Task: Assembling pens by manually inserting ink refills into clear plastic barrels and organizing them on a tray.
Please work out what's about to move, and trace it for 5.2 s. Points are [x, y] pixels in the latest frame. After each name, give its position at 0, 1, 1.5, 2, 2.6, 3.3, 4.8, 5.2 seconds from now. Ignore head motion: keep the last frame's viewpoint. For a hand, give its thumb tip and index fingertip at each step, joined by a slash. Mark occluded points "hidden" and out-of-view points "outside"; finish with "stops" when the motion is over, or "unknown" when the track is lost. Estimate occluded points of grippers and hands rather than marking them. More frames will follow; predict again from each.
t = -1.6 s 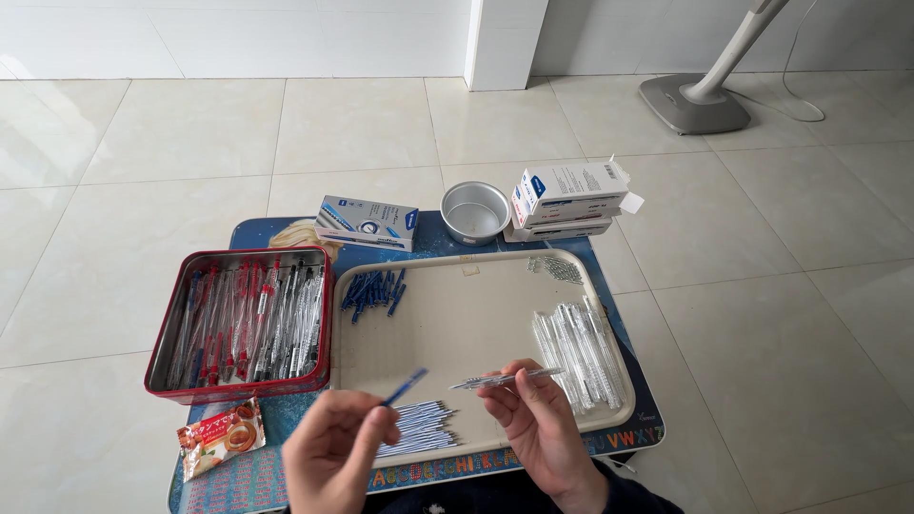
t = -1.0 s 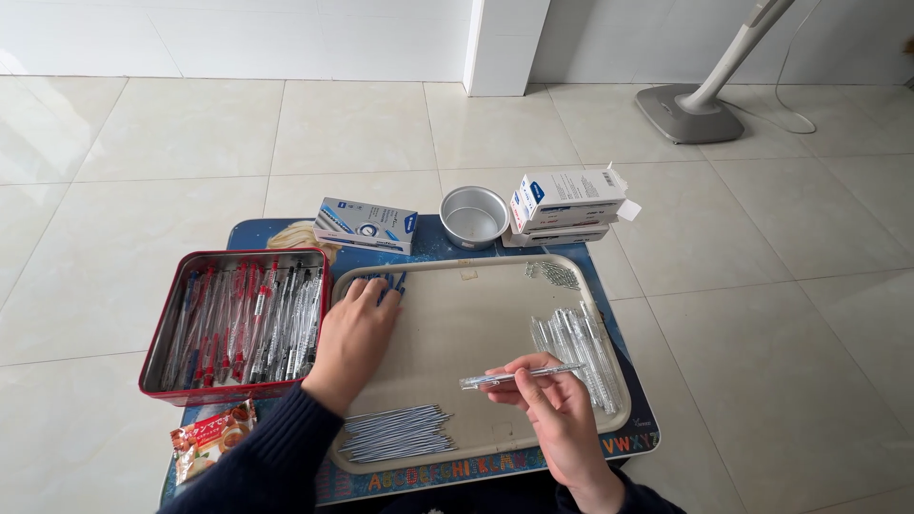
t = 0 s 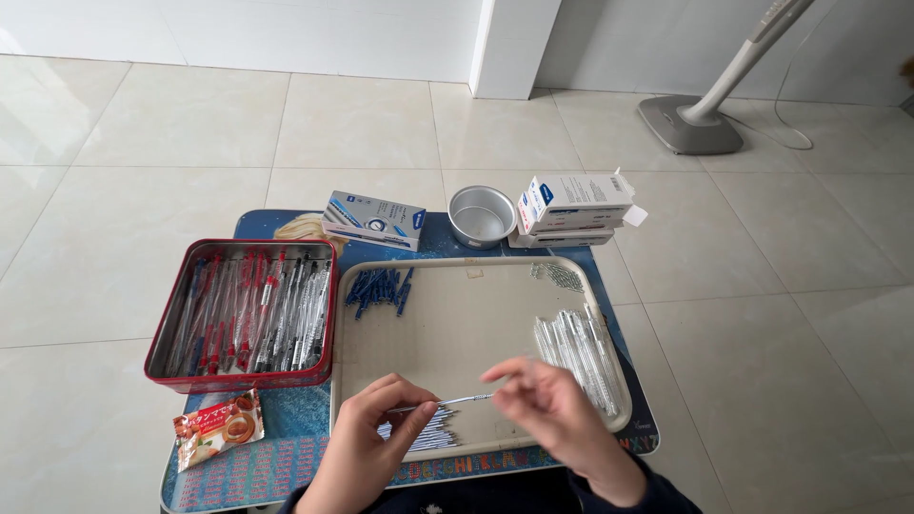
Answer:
clear pen barrel: [517, 385] [586, 264] [620, 306] [614, 356] stops
striped ink refill: [443, 403] [406, 399] [408, 398] [408, 398] hidden hidden hidden hidden
clear pen barrel: hidden hidden hidden hidden hidden [460, 370] [497, 361] [494, 359]
blue pen clicker cap: hidden hidden hidden hidden hidden [407, 350] [382, 287] hidden
striped ink refill: hidden hidden hidden hidden hidden [453, 368] [484, 362] [477, 361]
left hand: [433, 407]/[434, 417] [380, 405]/[397, 392] [386, 405]/[387, 392] [388, 409]/[386, 392] [190, 308]/[199, 303] [434, 363]/[419, 329] [381, 318]/[375, 324] [427, 320]/[429, 310]
right hand: [500, 393]/[490, 387] [571, 283]/[569, 281] [622, 306]/[618, 320] [613, 346]/[615, 339] [616, 349]/[615, 341] [473, 397]/[472, 360] [490, 372]/[490, 353] [502, 366]/[488, 359]

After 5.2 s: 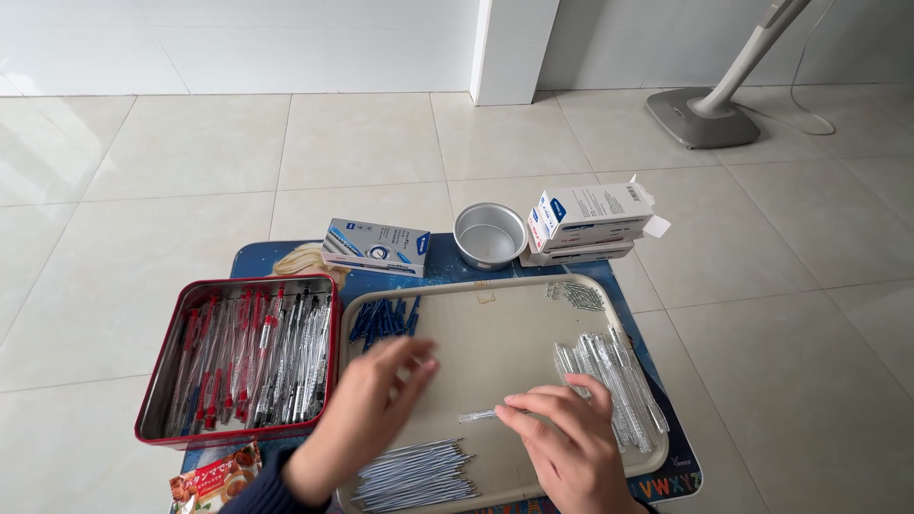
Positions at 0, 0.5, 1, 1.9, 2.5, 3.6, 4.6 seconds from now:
clear pen barrel: [507, 414] [496, 421] [545, 464] [580, 294] [626, 363] hidden hidden
striped ink refill: [488, 415] [442, 432] [438, 442] [414, 428] [423, 449] hidden hidden
left hand: [431, 367]/[433, 353] [422, 442]/[428, 455] [422, 446]/[427, 456] [392, 440]/[399, 429] [397, 457]/[425, 449] [186, 379]/[204, 376] [468, 471]/[470, 440]
right hand: [517, 421]/[500, 415] [493, 485]/[496, 437] [510, 453]/[511, 412] [561, 300]/[562, 306] [628, 350]/[617, 323] [518, 440]/[514, 421] [508, 432]/[488, 428]

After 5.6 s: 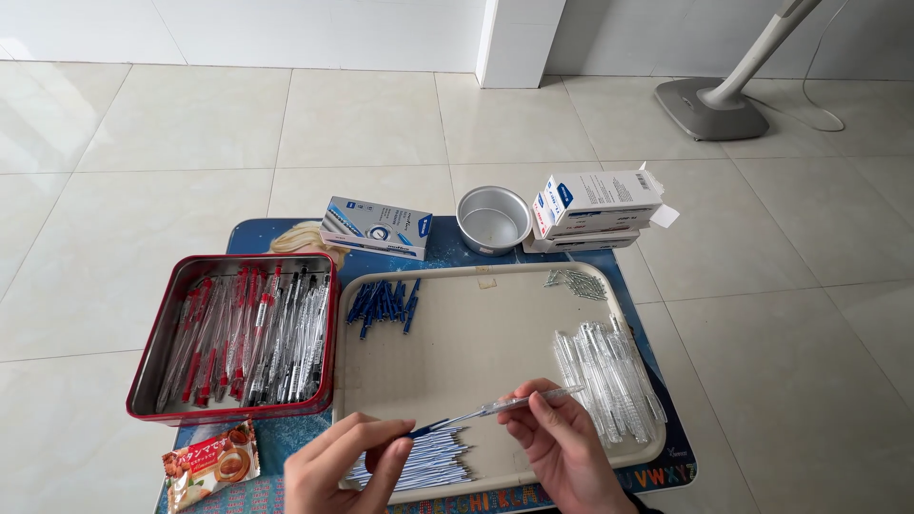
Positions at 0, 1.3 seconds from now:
clear pen barrel: [531, 400] [552, 401]
striped ink refill: [493, 410] [525, 406]
left hand: [407, 436]/[413, 431] [453, 388]/[486, 401]

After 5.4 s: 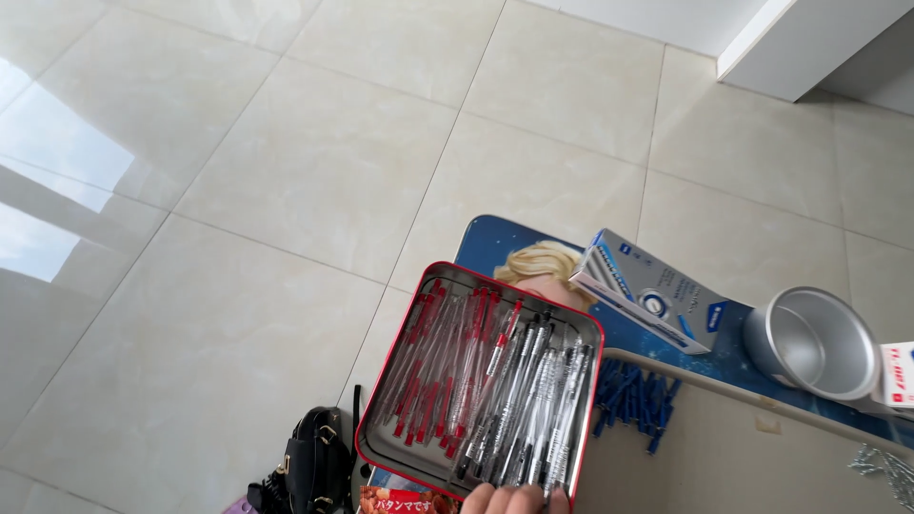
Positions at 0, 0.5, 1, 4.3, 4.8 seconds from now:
red metal tin of pens: [483, 385] [459, 384] [440, 382] [481, 390] [481, 390]

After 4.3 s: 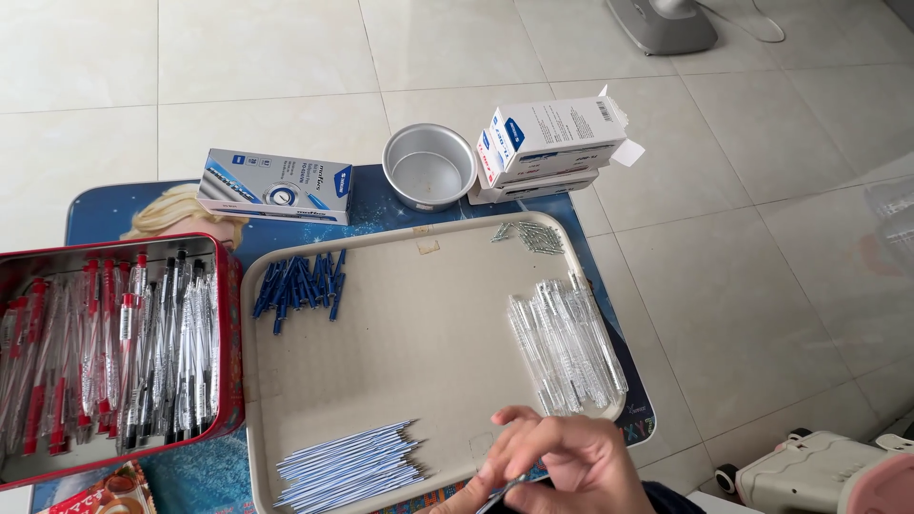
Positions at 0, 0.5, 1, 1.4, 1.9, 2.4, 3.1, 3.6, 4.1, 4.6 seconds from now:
clear pen barrel: hidden hidden [561, 348] [514, 392] [501, 401] [489, 400] [452, 413] [464, 402] stops
striped ink refill: [500, 495] [472, 483] [446, 472] [428, 463] [425, 460] [412, 464] [406, 458] [458, 405] stops
blue pen clicker cap: hidden hidden hidden hidden hidden hidden hidden hidden [305, 279] [387, 404]
right hand: [502, 496]/[512, 479] [543, 374]/[559, 360] [556, 359]/[545, 341] [531, 382]/[508, 384] [514, 391]/[495, 395] [504, 388]/[488, 389] [471, 406]/[458, 399] [471, 402]/[457, 399] [463, 402]/[448, 398] [462, 401]/[447, 395]

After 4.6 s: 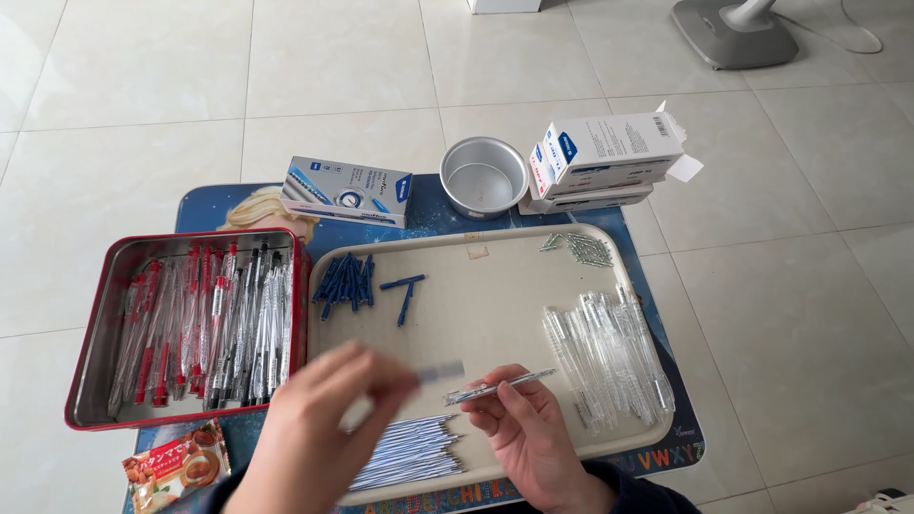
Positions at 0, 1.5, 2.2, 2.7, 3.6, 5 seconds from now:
clear pen barrel: [500, 387] [511, 405] [514, 430] [510, 430] [482, 264] [479, 239]
striped ink refill: [494, 388] [506, 408] [510, 435] [505, 435] [477, 266] [474, 239]
blue pen clicker cap: [433, 374] [459, 435] [465, 476] [461, 478] hidden [428, 243]
left hand: [405, 377]/[401, 380] [439, 456]/[445, 438] [448, 504]/[451, 451] outside/[457, 476] [418, 291]/[425, 300] [392, 400]/[387, 405]
right hand: [500, 388]/[487, 381] [492, 416]/[477, 418] [491, 453]/[475, 447] [482, 455]/[463, 440] [472, 430]/[469, 376] [632, 287]/[625, 281]

